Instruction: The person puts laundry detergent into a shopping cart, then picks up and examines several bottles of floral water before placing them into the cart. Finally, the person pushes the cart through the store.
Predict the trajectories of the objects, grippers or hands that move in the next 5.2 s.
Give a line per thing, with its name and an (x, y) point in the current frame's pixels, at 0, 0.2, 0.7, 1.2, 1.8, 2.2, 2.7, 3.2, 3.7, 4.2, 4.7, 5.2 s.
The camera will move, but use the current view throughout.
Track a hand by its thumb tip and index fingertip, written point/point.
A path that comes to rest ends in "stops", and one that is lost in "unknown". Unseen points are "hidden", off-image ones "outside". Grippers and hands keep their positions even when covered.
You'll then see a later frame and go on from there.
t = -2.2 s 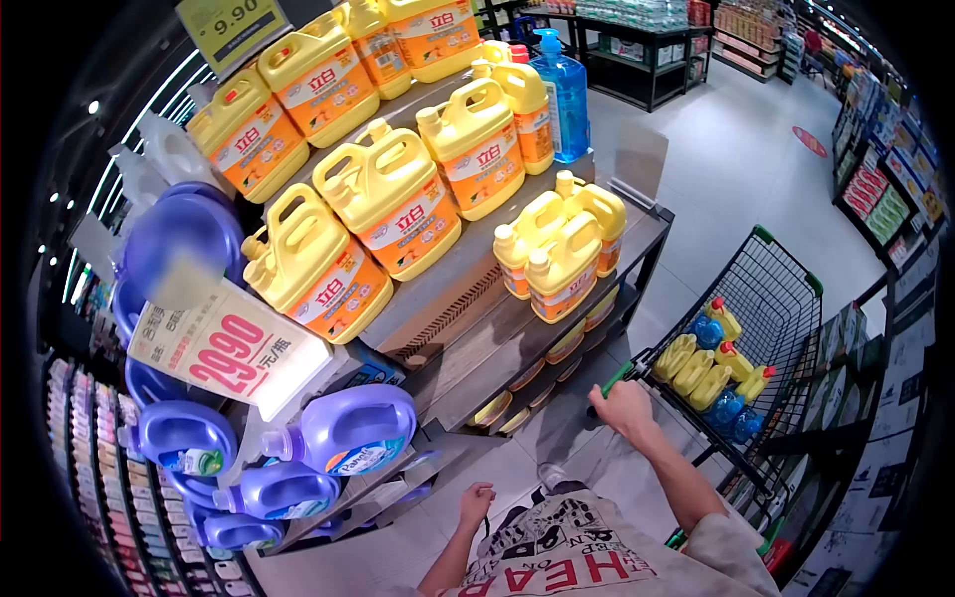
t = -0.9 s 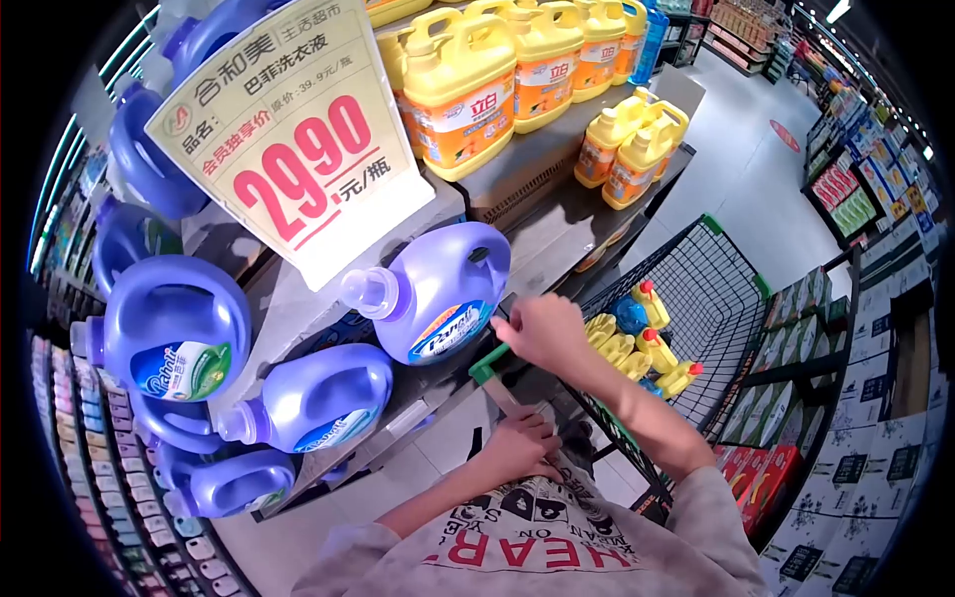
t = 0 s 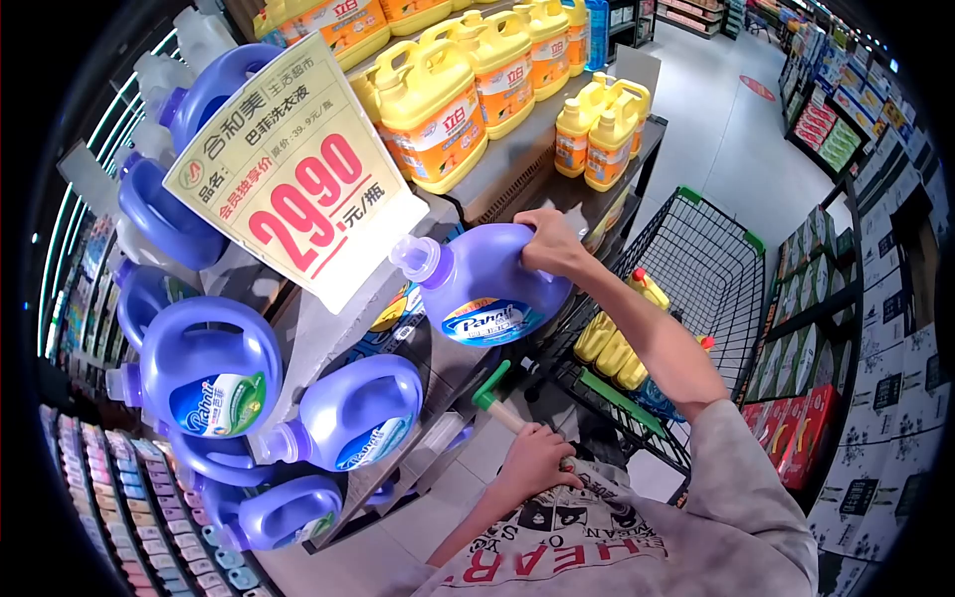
black wire shopping cart with green trim: (657, 331) (664, 333) (673, 323) (671, 318) (674, 305) (636, 326) (618, 350) (622, 355) (651, 327) (662, 302) (665, 294) (681, 283)
purple laundry detergent jug: (492, 284) (568, 257) (710, 279) (686, 314) (690, 301) (698, 301) stops
purple laundry detergent jug: (352, 413) (352, 413) (352, 413) (352, 413) (352, 413) (352, 413) (344, 421) (385, 364) (620, 232) (701, 221) (691, 250) (704, 260)
left hand: (579, 487)/(569, 458) (578, 490)/(565, 461) (579, 439)/(560, 450) (580, 428)/(568, 438) (587, 412)/(573, 426) (582, 417)/(566, 427) (578, 422)/(566, 432) (576, 424)/(564, 434) (572, 421)/(561, 427) (563, 409)/(554, 417) (570, 406)/(563, 409) (595, 392)/(589, 394)
right hand: (531, 254)/(516, 242) (616, 239)/(610, 224) (743, 279)/(742, 271) (715, 323)/(715, 314) (705, 300)/(706, 287) (514, 298)/(506, 280) (345, 427)/(339, 380) (389, 370)/(396, 335) (633, 238)/(652, 226) (702, 218)/(716, 218) (711, 268)/(712, 260) (725, 292)/(730, 282)

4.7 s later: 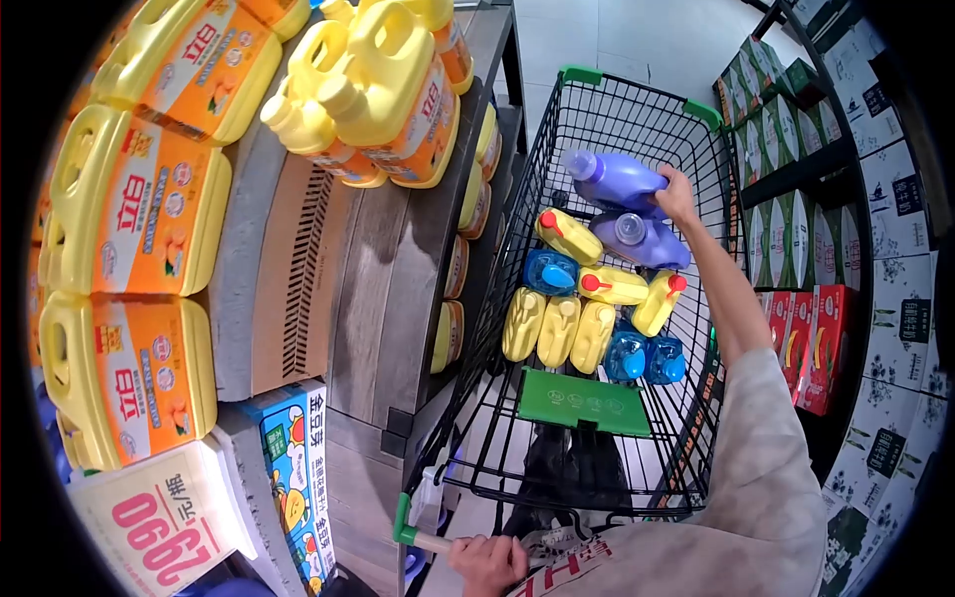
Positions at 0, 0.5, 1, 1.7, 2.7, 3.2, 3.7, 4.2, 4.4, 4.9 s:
black wire shopping cart with green trim: (600, 298) (621, 272) (655, 245) (729, 165) outside outside outside outside outside outside
purple laundry detergent jug: (619, 182) (640, 182) (285, 61) stops
left hand: (512, 542)/(504, 552) (534, 527)/(527, 540) (558, 496)/(551, 512) (642, 365)/(598, 387) (703, 82)/(674, 106) (690, 18)/(662, 44) outside outside outside outside
right hand: (657, 197)/(655, 182) (684, 210)/(687, 192) (757, 414)/(763, 396) (800, 394)/(802, 389) (798, 108)/(795, 109) (751, 29)/(751, 31) outside outside outside outside

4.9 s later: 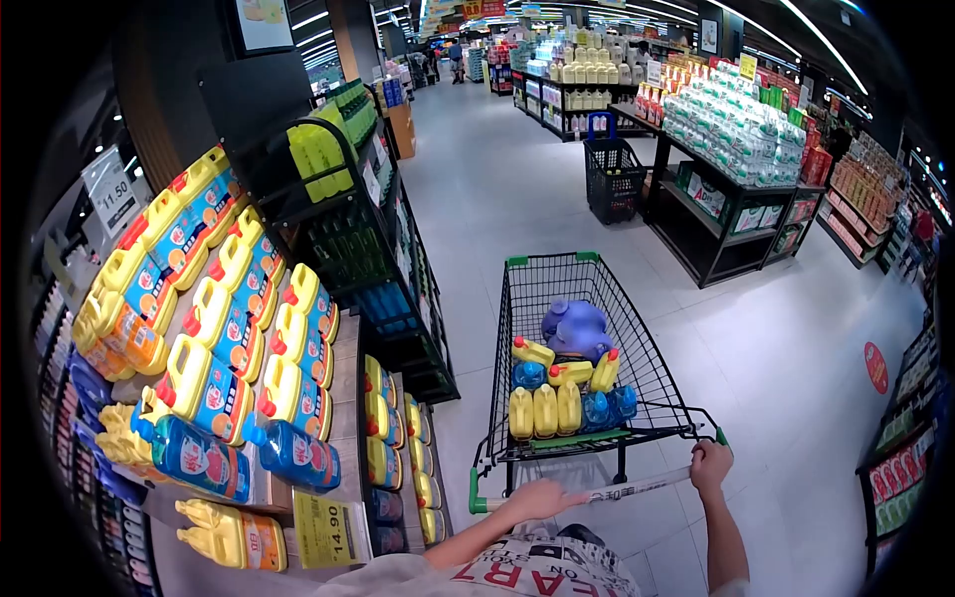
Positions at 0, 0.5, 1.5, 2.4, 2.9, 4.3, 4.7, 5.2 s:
black wire shopping cart with green trim: (575, 373) (563, 308) (510, 248) (478, 228) (476, 227) (486, 232) stops
clear green floral water spray bottle: hidden hidden hidden (378, 212) (384, 203) (452, 207) (450, 209) (462, 206)
left hand: (587, 499)/(555, 507) (575, 381)/(548, 399) (521, 263)/(503, 284) (479, 233)/(464, 250) (477, 234)/(461, 247) (444, 215)/(460, 217) (448, 212)/(448, 215) (474, 223)/(465, 217)
right hand: (701, 450)/(696, 454) (673, 347)/(670, 348) (597, 247)/(595, 249) (381, 213)/(370, 202) (384, 207)/(379, 199) (457, 194)/(450, 197) (452, 202)/(451, 207) (469, 197)/(459, 202)

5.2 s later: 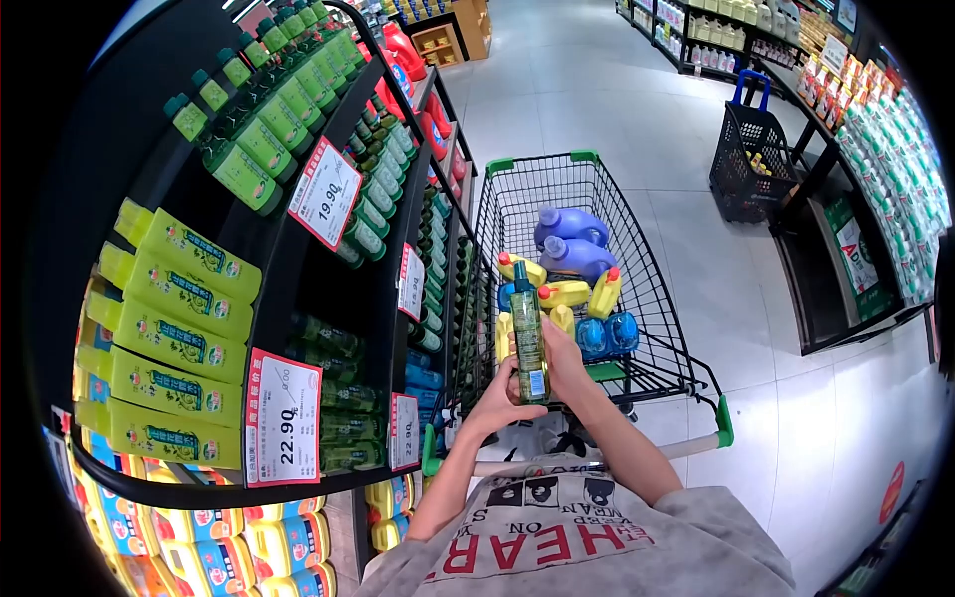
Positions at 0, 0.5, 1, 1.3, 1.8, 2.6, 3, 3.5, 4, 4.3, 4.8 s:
black wire shopping cart with green trim: (570, 298) (570, 298) (570, 298) (570, 298) (570, 298) (570, 298) (567, 307) (554, 304) (550, 305) (551, 308) (550, 315)
clear green floral water spray bottle: (528, 339) (529, 343) (533, 344) (536, 346) (543, 347) (543, 342) (528, 348) (524, 373) (521, 369) (499, 377) hidden
left hand: (544, 411)/(530, 362) (553, 413)/(534, 364) (557, 413)/(536, 361) (562, 414)/(540, 362) (570, 414)/(547, 361) (524, 424)/(503, 391) (513, 440)/(502, 420) (513, 437)/(503, 415) (510, 437)/(501, 416) (515, 437)/(503, 415) (518, 437)/(505, 421)
right hand: (548, 317)/(523, 319) (546, 320)/(520, 328) (546, 321)/(521, 327) (551, 323)/(524, 329) (557, 325)/(532, 331) (558, 332)/(540, 322) (536, 362)/(532, 338) (535, 385)/(528, 368) (522, 364)/(517, 346) (407, 371)/(399, 354) (339, 408)/(326, 376)

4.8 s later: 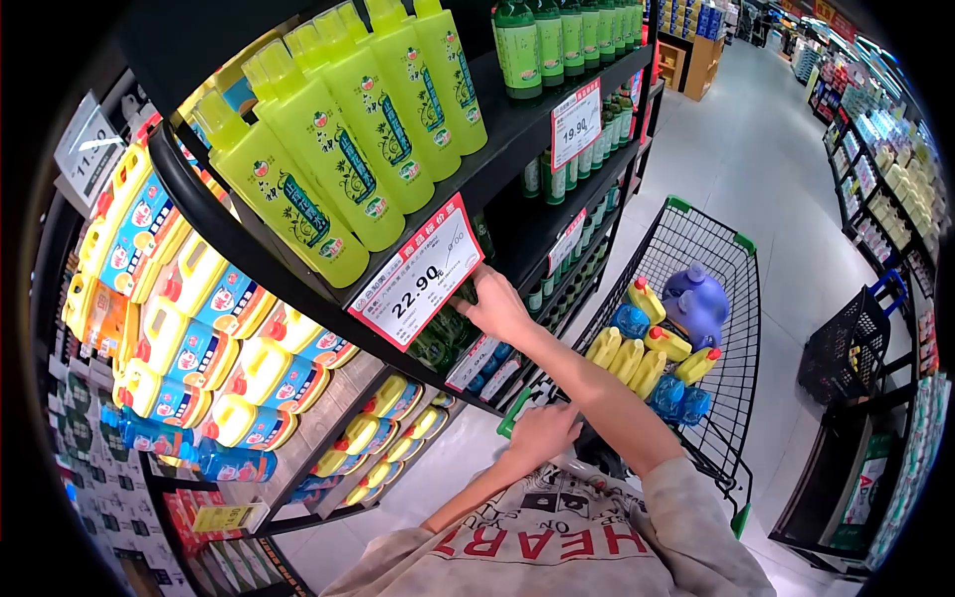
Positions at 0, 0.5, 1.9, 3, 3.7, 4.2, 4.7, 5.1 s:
clear green floral water spray bottle: (461, 309) (587, 287) (628, 362) (630, 370) (629, 372) (625, 373) stops
left hand: (576, 429)/(573, 409) (582, 426)/(583, 401) (603, 368)/(625, 392) (609, 439)/(613, 398) (608, 443)/(612, 401) (608, 439)/(610, 400) stops
right hand: (455, 301)/(463, 265) (597, 265)/(602, 256) (648, 341)/(631, 332) (651, 349)/(628, 338) (650, 351)/(624, 340) (647, 349)/(621, 340) stops

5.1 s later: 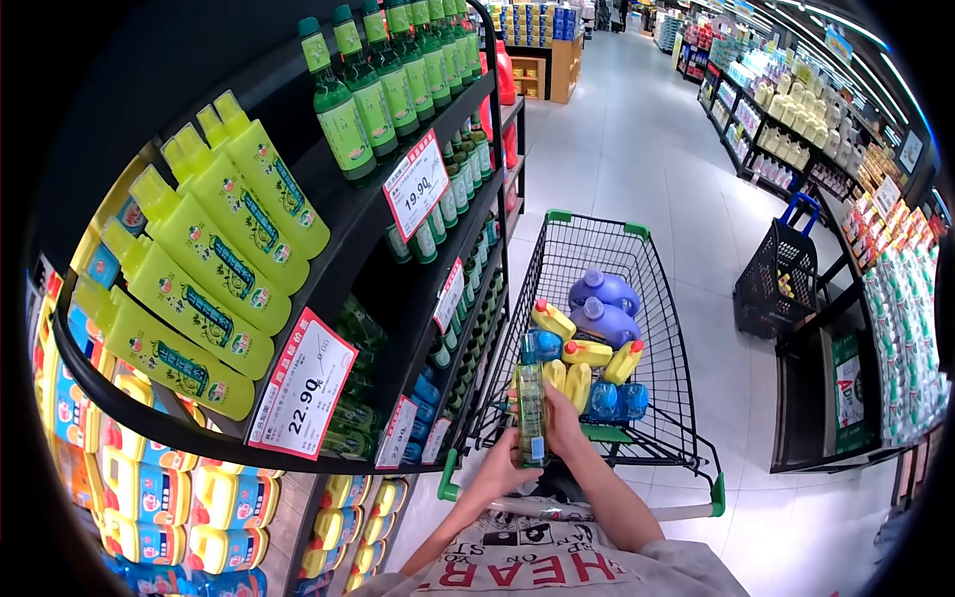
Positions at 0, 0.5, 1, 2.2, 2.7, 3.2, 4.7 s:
black wire shopping cart with green trim: (588, 358) (588, 358) (580, 354) (571, 357) (572, 369) (576, 370) (591, 354)
clear green floral water spray bottle: (531, 410) (527, 407) (539, 384) (527, 413) (527, 413) (527, 413) hidden
clear green floral water spray bottle: hidden hidden hidden hidden (353, 421) (367, 403) (530, 392)
left hand: (541, 472)/(529, 437) (541, 470)/(528, 432) (513, 455)/(509, 436) (510, 451)/(505, 435) (511, 460)/(508, 448) (517, 463)/(512, 453) (526, 431)/(531, 427)
right hand: (546, 381)/(520, 379) (544, 383)/(514, 386) (541, 397)/(546, 375) (486, 370)/(482, 359) (347, 425)/(345, 391) (364, 408)/(368, 380) (528, 393)/(522, 387)

